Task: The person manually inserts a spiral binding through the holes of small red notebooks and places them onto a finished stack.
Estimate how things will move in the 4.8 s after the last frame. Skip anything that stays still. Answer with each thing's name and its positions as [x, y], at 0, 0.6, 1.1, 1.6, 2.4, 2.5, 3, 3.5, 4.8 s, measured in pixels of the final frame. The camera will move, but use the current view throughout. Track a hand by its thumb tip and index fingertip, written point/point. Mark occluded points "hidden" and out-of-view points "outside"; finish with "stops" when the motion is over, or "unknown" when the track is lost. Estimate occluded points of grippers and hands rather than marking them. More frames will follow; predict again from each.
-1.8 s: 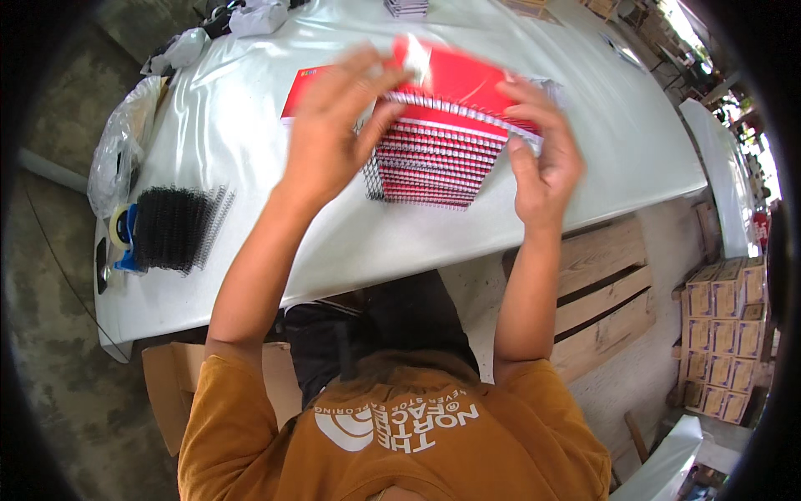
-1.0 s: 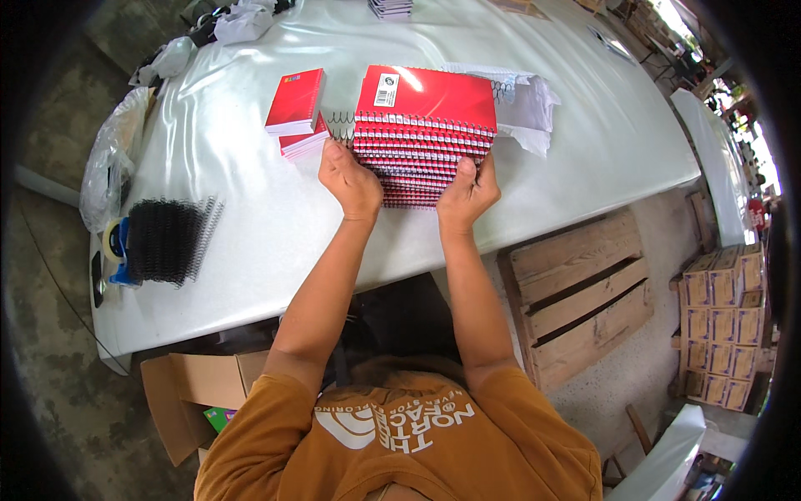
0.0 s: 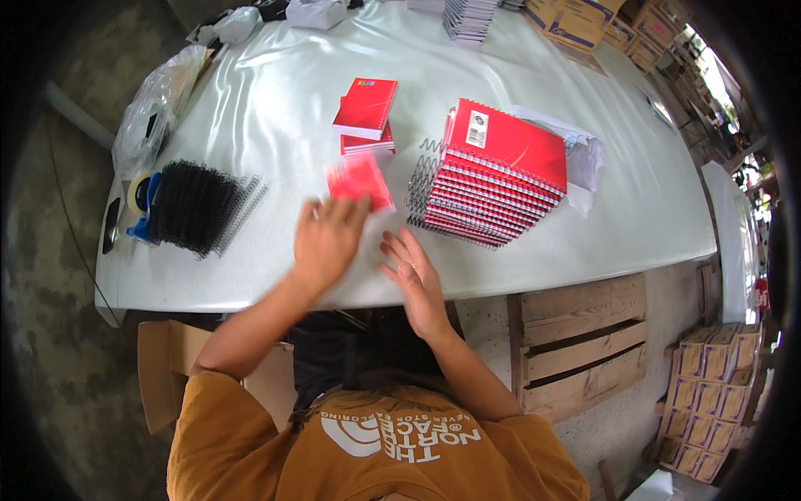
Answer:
small red notebook: [359, 185] [378, 252] [388, 247] [382, 252] [359, 286] [358, 293] [360, 290] [328, 260] [516, 109]
black spiral coil: hidden [249, 216] [332, 231] [327, 227] [293, 252] [293, 258] [311, 258] [323, 246] hidden
left hand: [357, 223]/[363, 204] [248, 238]/[244, 233] [324, 238]/[326, 250] [327, 228]/[325, 224] [357, 337]/[334, 270] [350, 299]/[291, 225] [366, 353]/[360, 288] [390, 308]/[389, 254] [538, 149]/[550, 111]
right hand: [397, 261]/[394, 232] [393, 260]/[385, 242] [401, 255]/[396, 238] [394, 261]/[387, 243] [370, 294]/[361, 271] [367, 296]/[354, 275] [363, 296]/[351, 271] [356, 295]/[355, 277] [606, 178]/[589, 150]

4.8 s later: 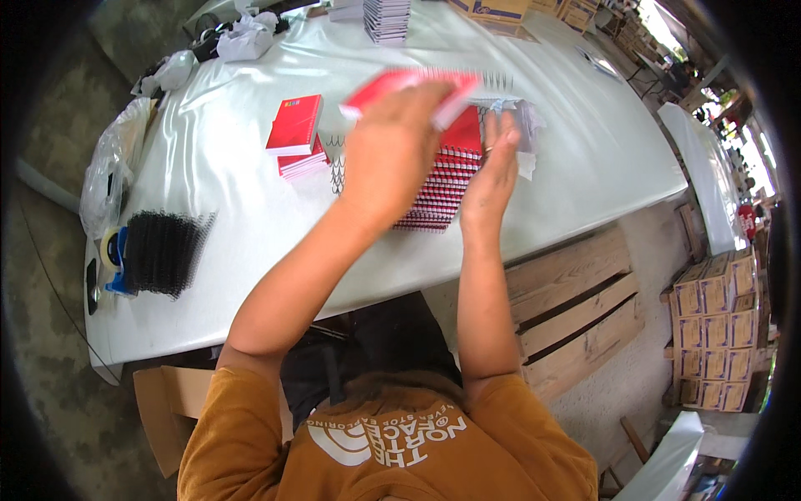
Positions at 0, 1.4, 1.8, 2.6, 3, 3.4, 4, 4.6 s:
small red notebook: [411, 91] [414, 127] stops
small red notebook: [294, 124] [303, 208] [338, 258] [342, 257] [341, 261] [334, 271] [322, 294] [319, 290]
black spiral coil: hidden hidden [201, 252] [289, 255] [285, 250] [292, 258] [260, 267] [284, 274]
left hand: [438, 122]/[438, 82] [311, 251]/[312, 235] [200, 273]/[189, 265] [283, 253]/[283, 260] [286, 255]/[283, 247] [291, 264]/[289, 243] [337, 347]/[302, 291] [347, 352]/[305, 288]
right hand: [521, 132]/[507, 111] [347, 256]/[342, 246] [351, 263]/[342, 246] [356, 262]/[349, 247] [354, 266]/[345, 253] [346, 275]/[331, 257] [335, 300]/[313, 280] [325, 303]/[315, 267]

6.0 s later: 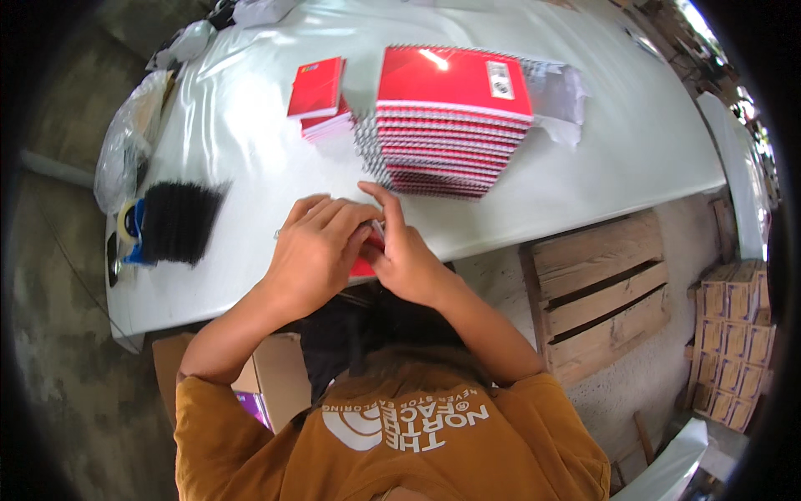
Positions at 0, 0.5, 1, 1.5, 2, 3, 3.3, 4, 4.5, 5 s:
small red notebook: [367, 254] [357, 265] [452, 78] stops
small red notebook: [315, 88] [315, 88] [315, 88] [315, 88] [329, 204] [364, 234] [364, 231] [363, 236] [357, 250] [348, 274]
small red notebook: hidden hidden hidden hidden [345, 227] [320, 199] stops
black spiral coil: hidden hidden hidden hidden hidden [201, 195] [255, 217] [286, 237] [294, 247] [262, 242]
left hand: [361, 235]/[371, 216] [378, 248]/[364, 225] [394, 80]/[378, 74] [297, 124]/[306, 89] [336, 243]/[333, 228] [184, 227]/[181, 223] [238, 222]/[261, 233] [282, 223]/[275, 252] [304, 260]/[298, 234] [348, 302]/[301, 243]
right hand: [356, 246]/[368, 181] [367, 251]/[376, 167] [531, 113]/[525, 77] [459, 211]/[493, 158] [364, 233]/[382, 208] [373, 240]/[357, 223] [378, 239]/[364, 222] [373, 243]/[357, 228] [363, 255]/[345, 238] [354, 271]/[330, 255]

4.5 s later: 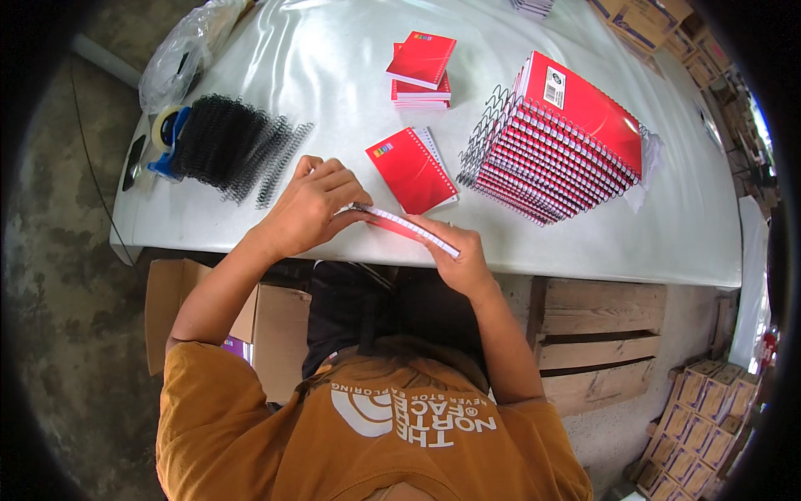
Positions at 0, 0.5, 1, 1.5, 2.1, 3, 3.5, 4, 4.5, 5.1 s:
small red notebook: [411, 229] [396, 251] [385, 262] [361, 220] [398, 230] [608, 73] [579, 104] stops
small red notebook: [412, 169] [412, 169] [412, 169] [412, 169] [412, 169] [412, 169] [412, 169] [440, 217] [400, 213] [409, 204]
black spiral coil: [353, 205] [317, 190] [336, 200] [357, 210] [323, 200] hidden hidden hidden hidden hidden
left hand: [358, 223]/[362, 194] [384, 278]/[356, 204] [397, 287]/[378, 216] [413, 292]/[416, 241] [409, 247]/[425, 225] [625, 114]/[597, 18] [537, 61]/[517, 61] [398, 210]/[409, 165] [341, 208]/[344, 175] [253, 154]/[259, 145]
right hand: [420, 238]/[409, 215] [406, 251]/[391, 226] [393, 259]/[379, 233] [394, 245]/[389, 218] [392, 240]/[393, 228] [679, 170]/[689, 146] [631, 141]/[630, 130] [438, 271]/[425, 267] [421, 223]/[422, 204] [430, 216]/[422, 195]

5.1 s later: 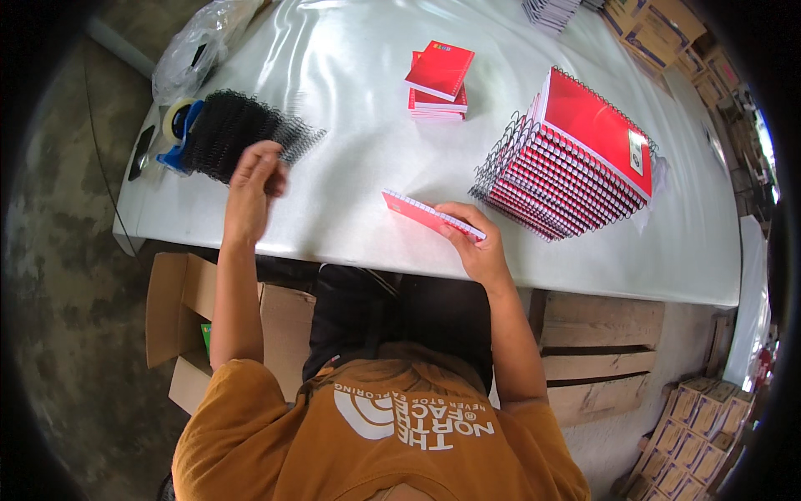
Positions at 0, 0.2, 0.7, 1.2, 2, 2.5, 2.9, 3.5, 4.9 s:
small red notebook: [431, 217] [446, 212] [448, 214] [443, 226] [421, 250] [414, 271] [411, 235] [433, 243] [604, 131]
black spiral coil: [288, 135] [344, 189] [389, 187] [383, 189] [359, 185] [380, 204] [395, 219] [358, 198] hidden
left hand: [271, 152]/[277, 144] [338, 182]/[349, 166] [386, 179]/[372, 201] [389, 211]/[403, 174] [404, 291]/[383, 215] [414, 300]/[403, 228] [421, 320]/[423, 253] [436, 259]/[450, 243] [413, 114]/[434, 93]
right hand: [443, 227]/[437, 206] [457, 223]/[454, 200] [458, 225]/[454, 203] [452, 233]/[444, 211] [431, 258]/[420, 238] [412, 266]/[423, 226] [408, 254]/[437, 202] [416, 250]/[454, 190] [537, 257]/[581, 220]

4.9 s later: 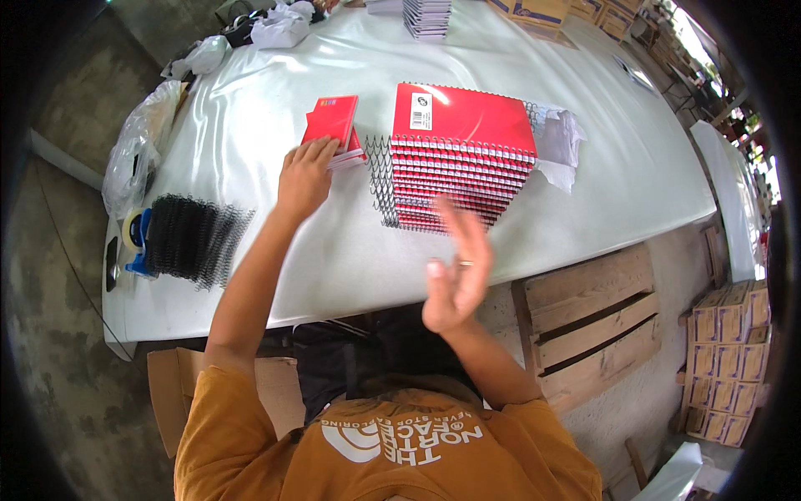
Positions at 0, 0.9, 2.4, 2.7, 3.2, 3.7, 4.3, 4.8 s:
small red notebook: [329, 123] [390, 293] [352, 262] [414, 261] [384, 264] [379, 270] [349, 300] [358, 305]
black spiral coil: hidden hidden [256, 266] [333, 298] [328, 262] [311, 257] [293, 269] [279, 279]
left hand: [319, 173]/[331, 147] [378, 307]/[363, 270] [251, 244]/[265, 238] [331, 297]/[338, 270] [319, 264]/[318, 276] [317, 255]/[310, 251] [344, 311]/[285, 250] [358, 356]/[329, 294]
right hand: [437, 264]/[468, 214] [406, 305]/[396, 302] [363, 270]/[353, 250] [419, 266]/[415, 248] [393, 272]/[383, 256] [388, 278]/[375, 261] [363, 301]/[346, 287] [355, 301]/[337, 280]

